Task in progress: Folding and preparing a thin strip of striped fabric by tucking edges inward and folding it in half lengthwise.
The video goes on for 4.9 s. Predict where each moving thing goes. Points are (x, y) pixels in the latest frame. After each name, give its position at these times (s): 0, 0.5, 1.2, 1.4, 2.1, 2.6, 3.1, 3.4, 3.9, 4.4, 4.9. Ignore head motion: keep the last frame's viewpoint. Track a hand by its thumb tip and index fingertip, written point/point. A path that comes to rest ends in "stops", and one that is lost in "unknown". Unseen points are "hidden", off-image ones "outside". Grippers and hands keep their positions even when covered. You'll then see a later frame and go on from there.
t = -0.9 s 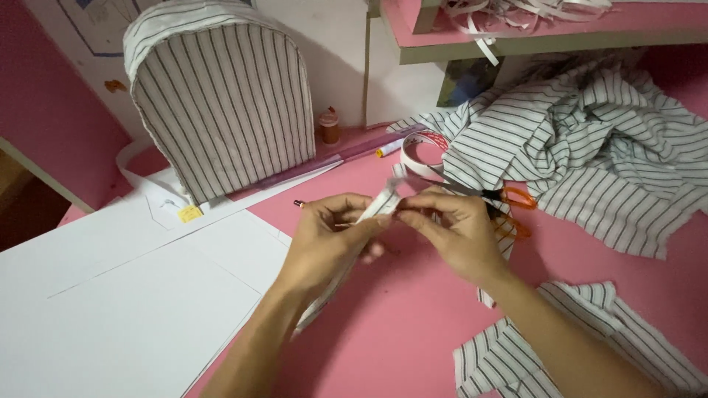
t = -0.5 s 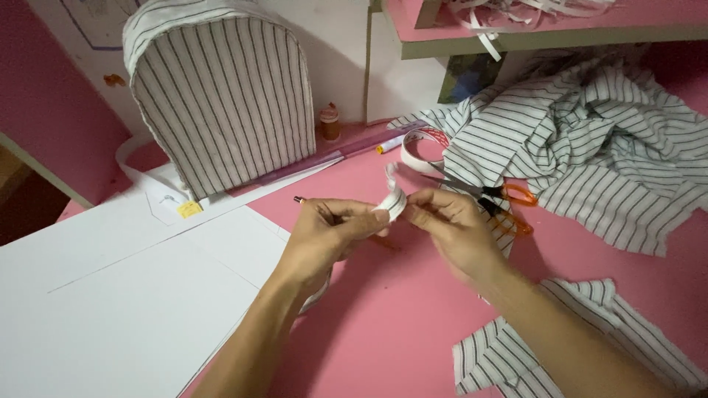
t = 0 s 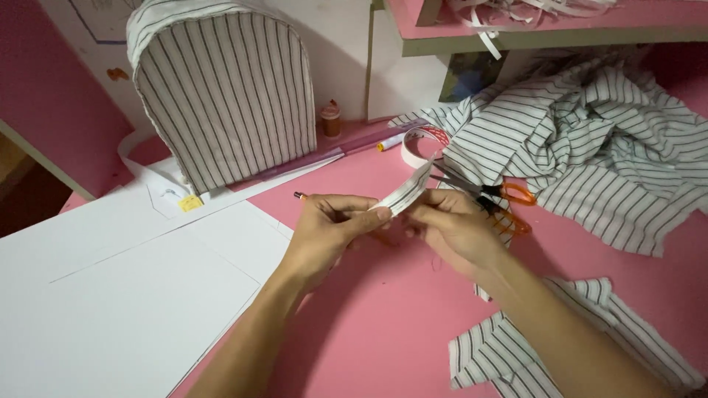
thin striped fabric strip: (389, 207) (383, 203) (366, 204) (365, 197) (305, 175) (306, 163) (380, 206) stops
sewing needle with thread: hidden hidden hidden hidden hidden hidden (399, 204) (389, 214) (385, 214) stops
left hand: (393, 218)/(391, 209) (389, 209)/(386, 202) (358, 207)/(363, 210) (357, 203)/(360, 202) (293, 191)/(298, 196) (297, 175)/(305, 171) (366, 213)/(373, 204) stops
right hand: (403, 206)/(398, 206) (393, 204)/(393, 210) (399, 210)/(403, 217) (430, 182)/(433, 194) (482, 149)/(481, 148) (519, 158)/(508, 142) (407, 209)/(398, 201) (400, 224)/(392, 218) (401, 227)/(389, 219) stops

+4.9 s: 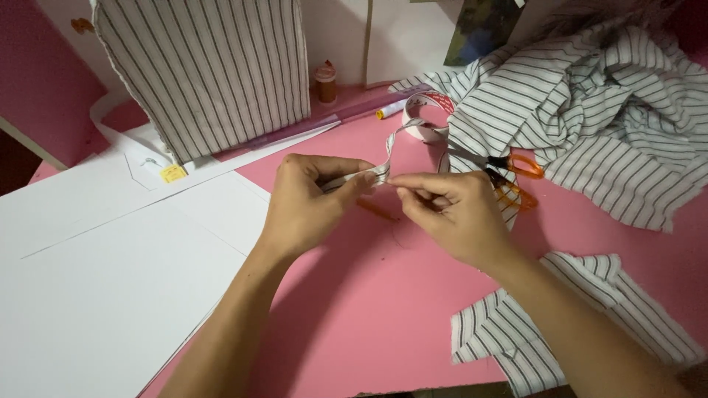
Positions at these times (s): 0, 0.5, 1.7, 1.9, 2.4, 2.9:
sewing needle with thread: (386, 182) (387, 186) (390, 177) (400, 177) (397, 174) (394, 172)
left hand: (369, 180)/(378, 170) (373, 185)/(388, 179) (374, 176)/(384, 173) (377, 181)/(384, 172) (389, 182)/(401, 178) (377, 165)/(386, 176)
right hand: (407, 195)/(388, 188) (404, 195)/(387, 192) (402, 182)/(395, 178) (403, 179)/(398, 181) (395, 182)/(394, 187) (406, 174)/(405, 179)

